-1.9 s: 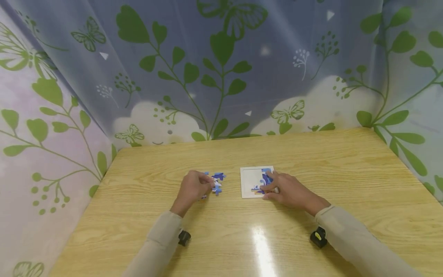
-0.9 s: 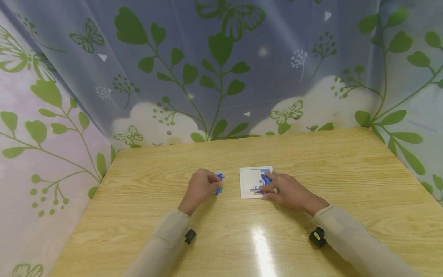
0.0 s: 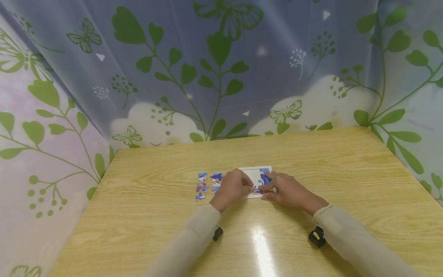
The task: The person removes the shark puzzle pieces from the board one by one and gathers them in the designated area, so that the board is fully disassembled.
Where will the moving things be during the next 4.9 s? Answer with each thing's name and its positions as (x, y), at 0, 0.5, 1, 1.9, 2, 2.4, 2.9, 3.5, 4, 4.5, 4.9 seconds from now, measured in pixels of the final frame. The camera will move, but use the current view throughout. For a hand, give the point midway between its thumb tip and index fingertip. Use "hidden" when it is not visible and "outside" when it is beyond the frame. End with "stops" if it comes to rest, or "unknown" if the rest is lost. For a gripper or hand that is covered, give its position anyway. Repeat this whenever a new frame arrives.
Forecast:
blue, white and orange puzzle piece: (258, 190) (258, 190) (258, 190) (256, 190) (256, 190) (257, 190) (256, 189) (234, 191) (220, 197) (215, 200) (215, 200)
left hand: (251, 186) (252, 186) (252, 185) (251, 186) (251, 186) (250, 186) (249, 184) (229, 187) (216, 192) (211, 195) (211, 195)

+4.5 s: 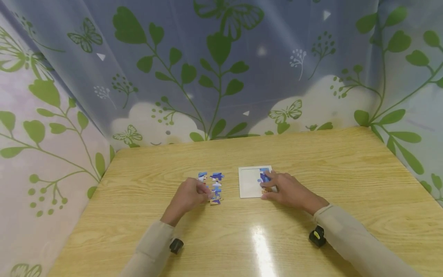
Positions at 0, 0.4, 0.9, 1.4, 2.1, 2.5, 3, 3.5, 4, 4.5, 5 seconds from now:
light blue corner puzzle piece: (264, 171) (264, 171) (264, 171) (264, 171) (264, 171) (264, 171) (264, 171) (264, 171) (264, 171) (260, 170) (245, 170)
left hand: (211, 194) (211, 195) (217, 191) (239, 180) (257, 173) (259, 173) (260, 174) (260, 174) (260, 174) (257, 172) (242, 171)

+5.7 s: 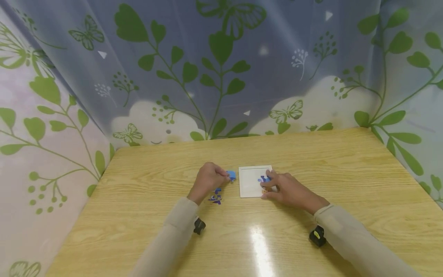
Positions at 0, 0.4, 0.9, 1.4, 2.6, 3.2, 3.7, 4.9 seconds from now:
dark blue edge puzzle piece: (264, 180) (264, 180) (264, 180) (264, 180) (266, 181) (267, 181) (266, 180) (239, 181)
left hand: (229, 177) (228, 178) (230, 177) (248, 177) (258, 178) (257, 178) (258, 178) (233, 180)

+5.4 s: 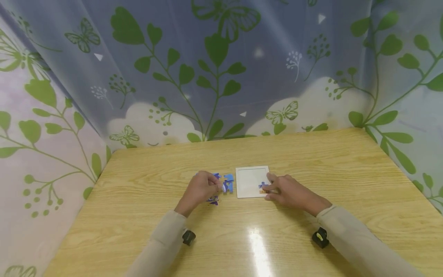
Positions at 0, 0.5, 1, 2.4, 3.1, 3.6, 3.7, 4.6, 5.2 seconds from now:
orange and blue corner puzzle piece: (263, 188) (263, 188) (263, 188) (263, 188) (263, 188) (262, 188) (262, 188) (241, 188) (228, 199)
left hand: (221, 186) (222, 188) (223, 187) (258, 185) (258, 184) (257, 183) (257, 183) (237, 183) (225, 194)

